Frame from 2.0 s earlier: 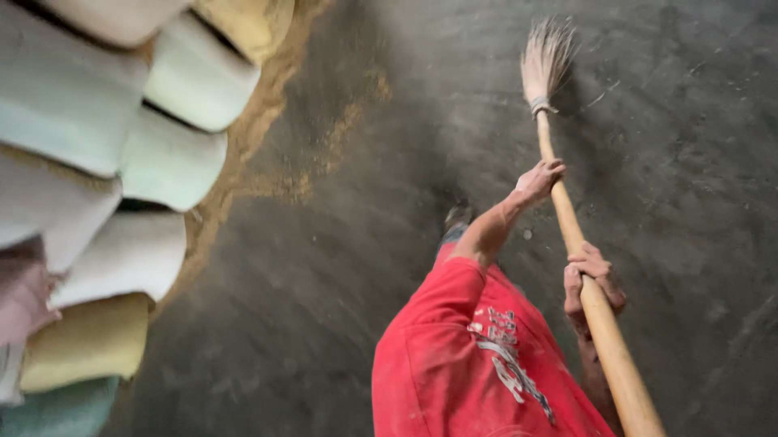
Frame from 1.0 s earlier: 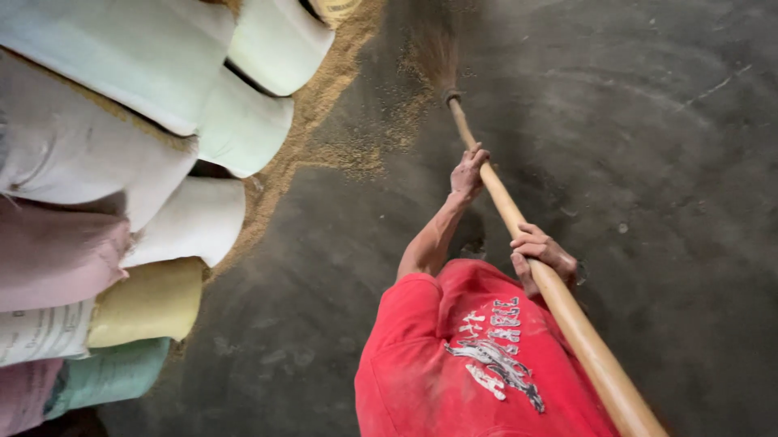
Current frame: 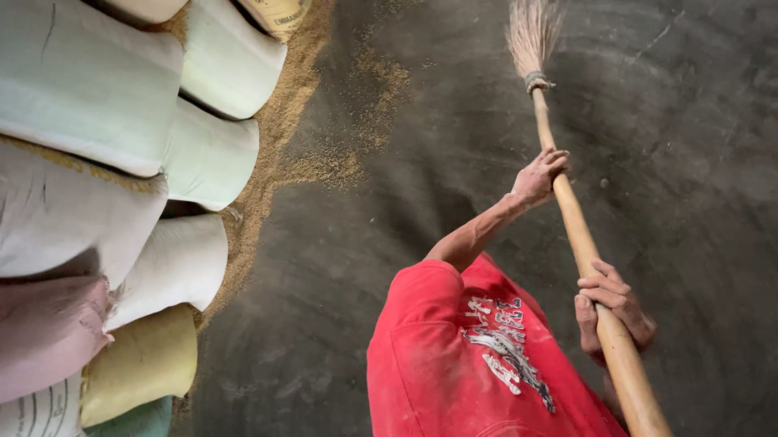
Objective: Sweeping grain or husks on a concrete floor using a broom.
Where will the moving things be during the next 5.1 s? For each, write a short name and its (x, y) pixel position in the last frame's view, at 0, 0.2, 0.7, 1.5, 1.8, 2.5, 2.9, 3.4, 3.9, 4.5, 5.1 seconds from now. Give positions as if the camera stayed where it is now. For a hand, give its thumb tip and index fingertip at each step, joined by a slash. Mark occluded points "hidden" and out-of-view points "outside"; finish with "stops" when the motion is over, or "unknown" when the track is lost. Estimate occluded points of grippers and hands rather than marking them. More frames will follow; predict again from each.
stick broom with long bamboo handle: (573, 218) (570, 233) (493, 256) (457, 345) (464, 371) (332, 425) (275, 431) outside (377, 427) (320, 393) (302, 418)
left hand: (573, 181)/(569, 167) (568, 199)/(565, 186) (491, 218)/(487, 208) (463, 283)/(464, 267) (470, 315)/(477, 305) (352, 353)/(349, 344) (290, 355)/(284, 349) (346, 380)/(338, 369) (408, 343)/(412, 343) (341, 332)/(336, 327) (319, 338)/(312, 334)
right hand: (584, 291)/(587, 292) (579, 300)/(581, 301) (503, 320)/(505, 320) outside outside outside outside outside outside outside outside

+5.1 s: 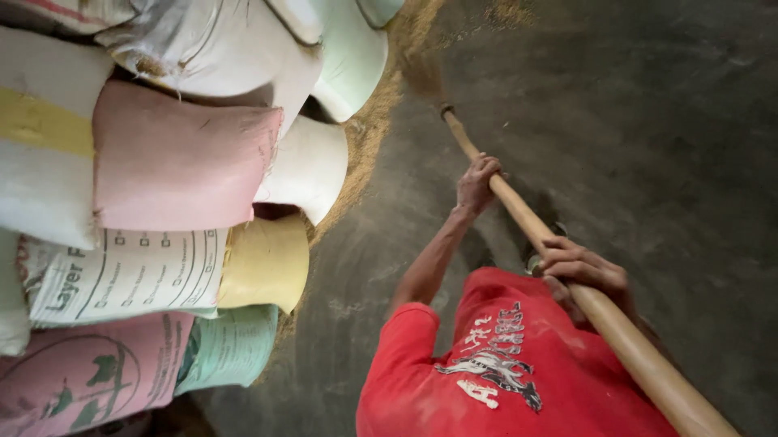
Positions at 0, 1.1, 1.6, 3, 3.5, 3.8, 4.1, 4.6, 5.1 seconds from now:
stick broom with long bamboo handle: (524, 215) (697, 198) (572, 150) (728, 140) (684, 91) (600, 64) (525, 59) (528, 41) (647, 18)
left hand: (505, 175)/(498, 168) (675, 176)/(675, 170) (551, 136)/(550, 126) (724, 107)/(717, 110) (668, 109)/(682, 94) (589, 85)/(595, 62) (515, 76)/(516, 54) (515, 54)/(509, 44) (602, 24)/(602, 12)
right hand: (550, 278)/(547, 273) (741, 225)/(744, 225) (607, 168)/(607, 164) (748, 144)/(751, 147) (701, 79)/(704, 85) (615, 58)/(618, 60) (538, 52)/(539, 51) (558, 39)/(560, 33) (710, 11)/(711, 14)

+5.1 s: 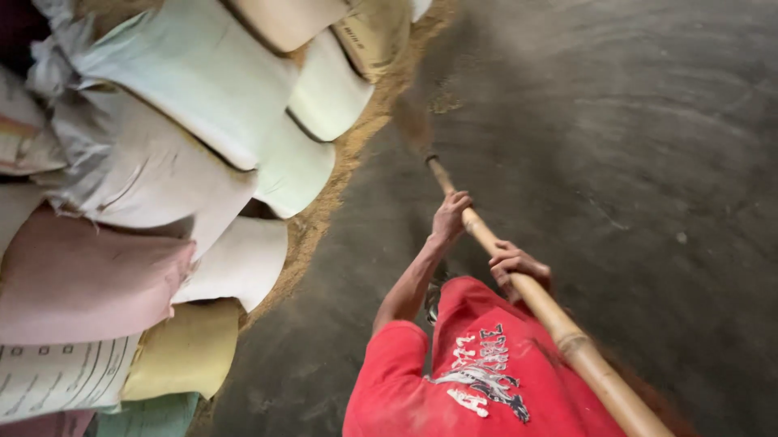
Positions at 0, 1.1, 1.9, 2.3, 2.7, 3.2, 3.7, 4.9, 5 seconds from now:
stick broom with long bamboo handle: (484, 235) (550, 222) (433, 184) (428, 187) (472, 184) (580, 153) (668, 154) (474, 118) (468, 115)
left hand: (473, 212)/(471, 204) (546, 221)/(551, 211) (427, 182)/(426, 175) (421, 188)/(416, 181) (450, 178)/(442, 176) (550, 144)/(552, 134) (646, 155)/(652, 146) (461, 127)/(457, 122) (457, 125)/(452, 120)
right hand: (498, 269)/(498, 272) (556, 226)/(559, 229) (436, 180)/(439, 181) (443, 190)/(442, 189) (505, 179)/(504, 181) (616, 159)/(617, 160) (701, 143)/(705, 145) (492, 101)/(492, 98) (492, 102)/(491, 96)

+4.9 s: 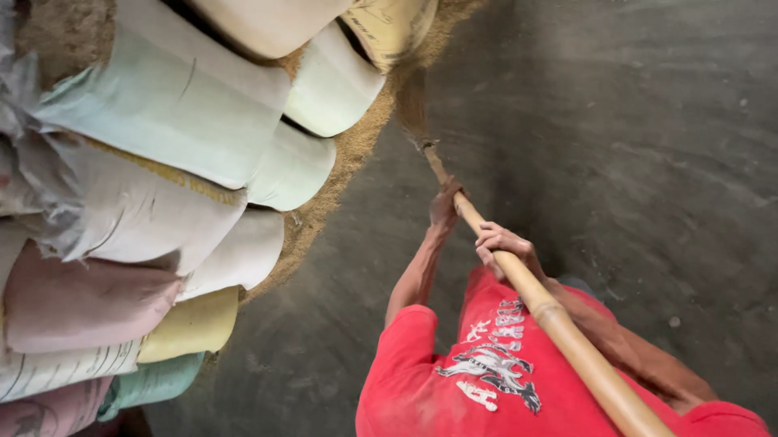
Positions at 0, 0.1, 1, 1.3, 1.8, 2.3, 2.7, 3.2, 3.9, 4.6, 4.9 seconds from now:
stick broom with long bamboo handle: (474, 220) (467, 222) (622, 218) (712, 219) outside (740, 182) (632, 157) (560, 148) (704, 101) outside outside
left hand: (467, 193)/(463, 186) (461, 197)/(456, 190) (599, 183)/(589, 172) (673, 188)/(691, 171) (773, 190)/outside (696, 164)/(714, 153) (605, 152)/(609, 132) (533, 138)/(525, 132) (660, 83)/(647, 71) outside (729, 101)/(747, 84)
right hand: (486, 255)/(486, 254) (483, 266)/(483, 261) (670, 273)/(670, 274) (756, 277)/(758, 277) outside outside (668, 177)/(672, 173) (614, 179)/(615, 167) outside outside outside

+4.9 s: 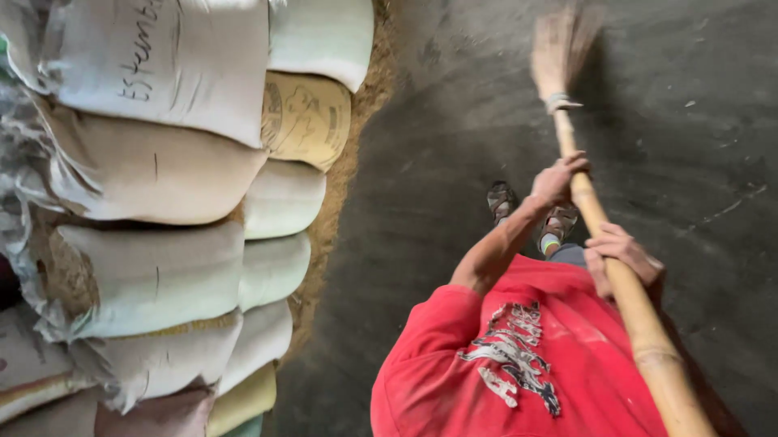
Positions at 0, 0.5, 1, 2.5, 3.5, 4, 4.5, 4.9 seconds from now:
stick broom with long bamboo handle: (591, 210) (465, 184) (430, 200) (705, 169) (474, 110) (504, 68) outside outside
left hand: (581, 183)/(590, 169) (463, 164)/(457, 153) (430, 174)/(422, 170) (701, 133)/(718, 123) (465, 104)/(465, 91) (487, 62)/(480, 51) outside outside
right hand: (592, 244)/(596, 244) (464, 212)/(464, 211) (441, 246)/(440, 238) (712, 219)/(717, 225) (481, 120)/(482, 119) (540, 84)/(542, 81) outside outside

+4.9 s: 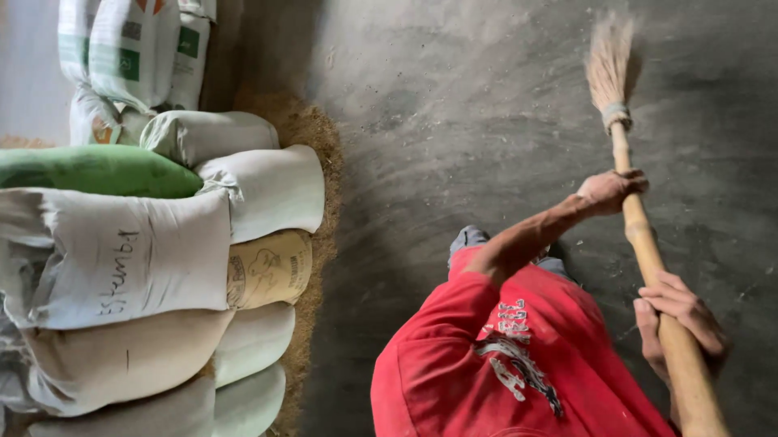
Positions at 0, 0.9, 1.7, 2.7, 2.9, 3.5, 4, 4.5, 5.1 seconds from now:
stick broom with long bamboo handle: (642, 240) (461, 215) (390, 178) (582, 190) (532, 183) (403, 191) (351, 190) (430, 123) (691, 111)
left hand: (634, 195)/(643, 188) (464, 211)/(463, 195) (389, 154)/(384, 148) (602, 162)/(610, 158) (544, 155)/(552, 150) (401, 184)/(400, 172) (348, 178)/(345, 167) (426, 93)/(427, 86) (685, 107)/(703, 96)
right hand: (638, 296)/(646, 303) (451, 237)/(452, 238) (386, 210)/(386, 212) (555, 192)/(560, 196) (508, 183)/(514, 183) (401, 208)/(400, 207) (352, 215)/(355, 213) (428, 161)/(430, 157) (699, 102)/(698, 102)

